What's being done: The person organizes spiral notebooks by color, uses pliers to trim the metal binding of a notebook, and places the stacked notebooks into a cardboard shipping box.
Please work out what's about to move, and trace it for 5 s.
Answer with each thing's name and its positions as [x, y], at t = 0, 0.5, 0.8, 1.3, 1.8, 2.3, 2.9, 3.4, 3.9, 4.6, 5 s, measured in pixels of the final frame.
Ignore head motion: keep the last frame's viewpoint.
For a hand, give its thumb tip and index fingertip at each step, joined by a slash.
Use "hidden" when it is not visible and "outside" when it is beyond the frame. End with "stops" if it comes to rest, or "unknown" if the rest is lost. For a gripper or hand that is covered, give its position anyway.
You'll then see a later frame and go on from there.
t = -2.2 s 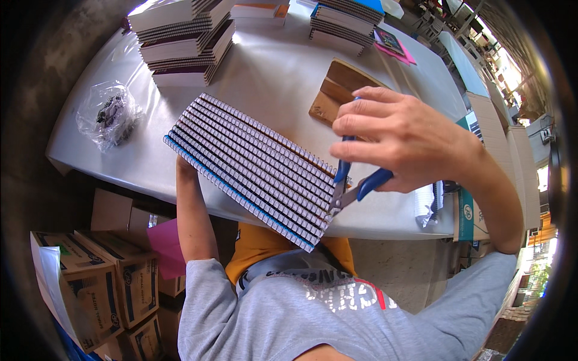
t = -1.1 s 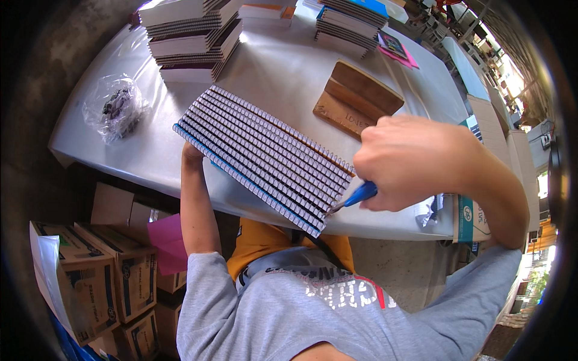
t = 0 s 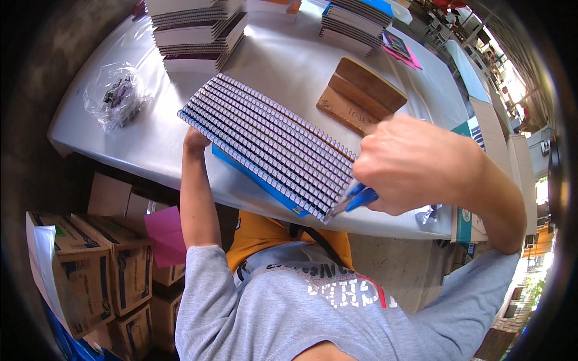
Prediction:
blue-handled pliers: [354, 199] [389, 184] [396, 187] stops
stack of multicolored spiral notebooks: [268, 147] [269, 153] [261, 158] [277, 160] [276, 161] [281, 150] [287, 166] [285, 169] hidden hidden hidden
light blue spiral notebook: [257, 183] [257, 183] [257, 183] [447, 94] [258, 129] [271, 118] [320, 106] [323, 111] [327, 115] [237, 113] [237, 113]
bunch of notebooks with pink top cover: hidden hidden hidden hidden hidden hidden [267, 142] [266, 139] [256, 122] [76, 120] [225, 160]
bunch of notebooks with dark blue top cover: hidden hidden hidden hidden hidden hidden [296, 189] [306, 194] [476, 138] [312, 156] [437, 114]
left hand: [209, 114]/[204, 91] [207, 163]/[192, 145] [217, 188]/[192, 169] [235, 182]/[197, 157] [237, 188]/[200, 162] [248, 197]/[178, 157] [297, 149]/[289, 103] [259, 128]/[273, 93] [216, 115]/[217, 114] [35, 171]/[32, 150] [194, 156]/[192, 150]
right hand: [363, 188]/[372, 172] [378, 193]/[393, 180] [313, 197]/[321, 139] [486, 89]/[483, 66] [293, 144]/[278, 120] [313, 164]/[304, 145] [301, 178]/[297, 162] [318, 194]/[318, 184] [485, 184]/[489, 175] [338, 161]/[341, 151] [450, 169]/[465, 152]

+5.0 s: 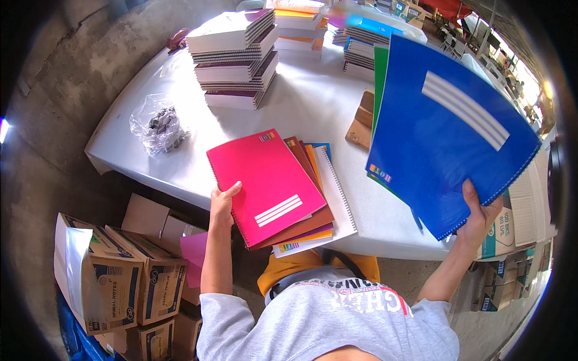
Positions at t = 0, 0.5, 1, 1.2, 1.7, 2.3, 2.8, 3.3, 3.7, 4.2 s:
bunch of notebooks with pink top cover: [266, 187] [145, 151] [214, 175] [195, 149] [221, 175] [278, 195] [251, 197] [251, 197] [251, 197] hidden
bunch of notebooks with dark blue top cover: [447, 135] [330, 174] [398, 139] [418, 135] [371, 132] [444, 125] [346, 182] [298, 201] stops
purple spiral notebook: hidden hidden [249, 213] [251, 207] [236, 193] [220, 178] [227, 181] [194, 164] [275, 193] [298, 190]
left hand: [238, 182]/[236, 176] [106, 174]/[101, 164] [193, 171]/[190, 166] [173, 154]/[171, 147] [197, 170]/[190, 159] [243, 185]/[221, 165] [214, 216]/[215, 214] [185, 178]/[183, 173] [271, 94]/[248, 50] [262, 180]/[260, 185]
right hand: [462, 184]/[476, 166] [356, 177]/[362, 163] [424, 175]/[433, 157] [447, 179]/[452, 161] [412, 143]/[405, 132] [477, 174]/[483, 154] [374, 172]/[377, 154] [293, 199]/[273, 192] [303, 165]/[311, 127] [338, 174]/[333, 170]

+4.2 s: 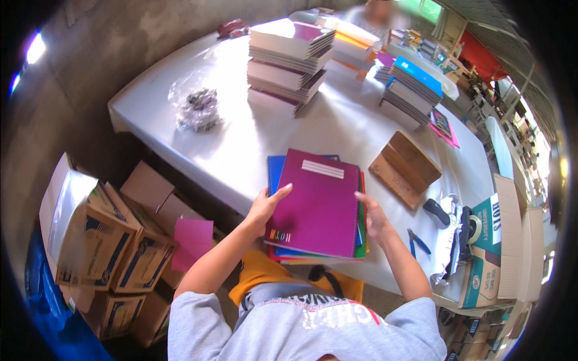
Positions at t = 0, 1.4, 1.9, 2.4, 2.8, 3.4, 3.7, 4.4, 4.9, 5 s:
stack of multicolored spiral notebooks: [316, 204] [318, 150] [310, 169] [309, 151] [318, 8] [301, 25] stops
purple spiral notebook: [316, 202] [311, 166] [307, 162] [302, 159] [320, 2] [300, 20] [300, 20] hidden hidden hidden
left hand: [285, 184]/[278, 189] [277, 175]/[264, 139] [272, 172]/[263, 149] [271, 156]/[268, 130] outside/[298, 16] [300, 15]/[307, 31] [293, 13]/[299, 34] [137, 108]/[123, 115] [138, 108]/[127, 110] [137, 109]/[126, 111]
right hand: [355, 196]/[350, 193] [344, 186]/[357, 167] [332, 196]/[346, 176] [314, 190]/[322, 173] [360, 5]/[362, 8] [324, 18]/[319, 20] [326, 24]/[321, 26] [171, 68]/[161, 68] [153, 89]/[149, 85] [147, 89]/[142, 85]

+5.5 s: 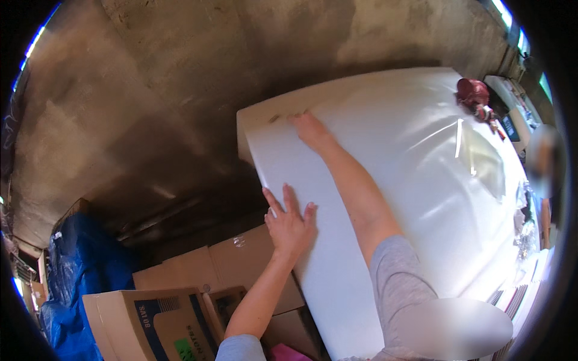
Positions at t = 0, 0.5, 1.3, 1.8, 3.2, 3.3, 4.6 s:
left hand: [315, 208]/[284, 188] [317, 209]/[285, 188] [308, 197]/[280, 179] [434, 347]/[431, 313] unknown
right hand: [300, 125]/[293, 122] [281, 126]/[276, 122] unknown

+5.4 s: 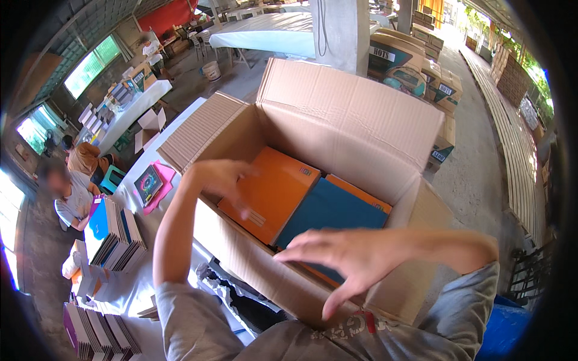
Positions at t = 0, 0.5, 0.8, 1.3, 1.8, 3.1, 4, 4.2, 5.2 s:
stack of orange-covered notebooks: [271, 191] [271, 191] [271, 191] [271, 191] [254, 193] [272, 182] [282, 174] [283, 177] [270, 182]
open cardboard shipping box: [312, 194] [303, 207] [303, 207] [294, 185] [292, 185] [303, 196] [297, 188] stops
left hand: [244, 217]/[254, 173] [252, 265]/[247, 236] [262, 259]/[253, 235] [273, 265]/[258, 243] [277, 271]/[264, 247] [271, 267]/[258, 247] [261, 188]/[283, 141] [261, 193]/[279, 159] [251, 187]/[271, 164]
right hand: [325, 311]/[281, 255] [317, 294]/[288, 279] [300, 290]/[266, 262] [276, 163]/[291, 160] [270, 169]/[281, 174] [238, 172]/[246, 171] [253, 153]/[249, 163] [278, 166]/[268, 176] [301, 197]/[288, 193]

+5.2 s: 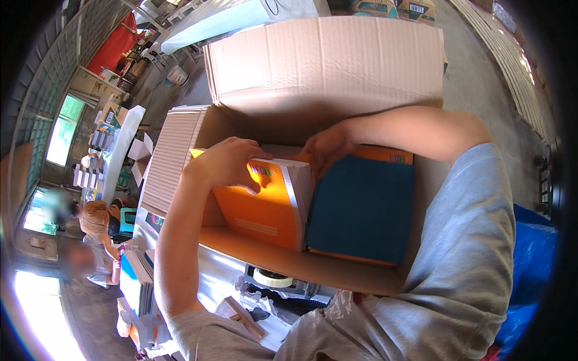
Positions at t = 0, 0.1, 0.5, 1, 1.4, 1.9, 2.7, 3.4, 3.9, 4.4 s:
stack of orange-covered notebooks: [262, 200] [262, 201] [262, 203] [270, 183] [275, 174] [283, 162] [111, 283] outside [235, 359] [238, 356]
left hand: [252, 190]/[266, 155] [254, 189]/[266, 152] [255, 190]/[267, 159] [245, 173]/[211, 103] [249, 220]/[236, 184] [240, 193]/[189, 164] [132, 328]/[151, 287] outside outside outside
right hand: [313, 179]/[297, 177] [306, 175]/[294, 167] [275, 149]/[271, 148] [292, 140]/[285, 153] [285, 148]/[289, 153] [319, 148]/[309, 148] unknown

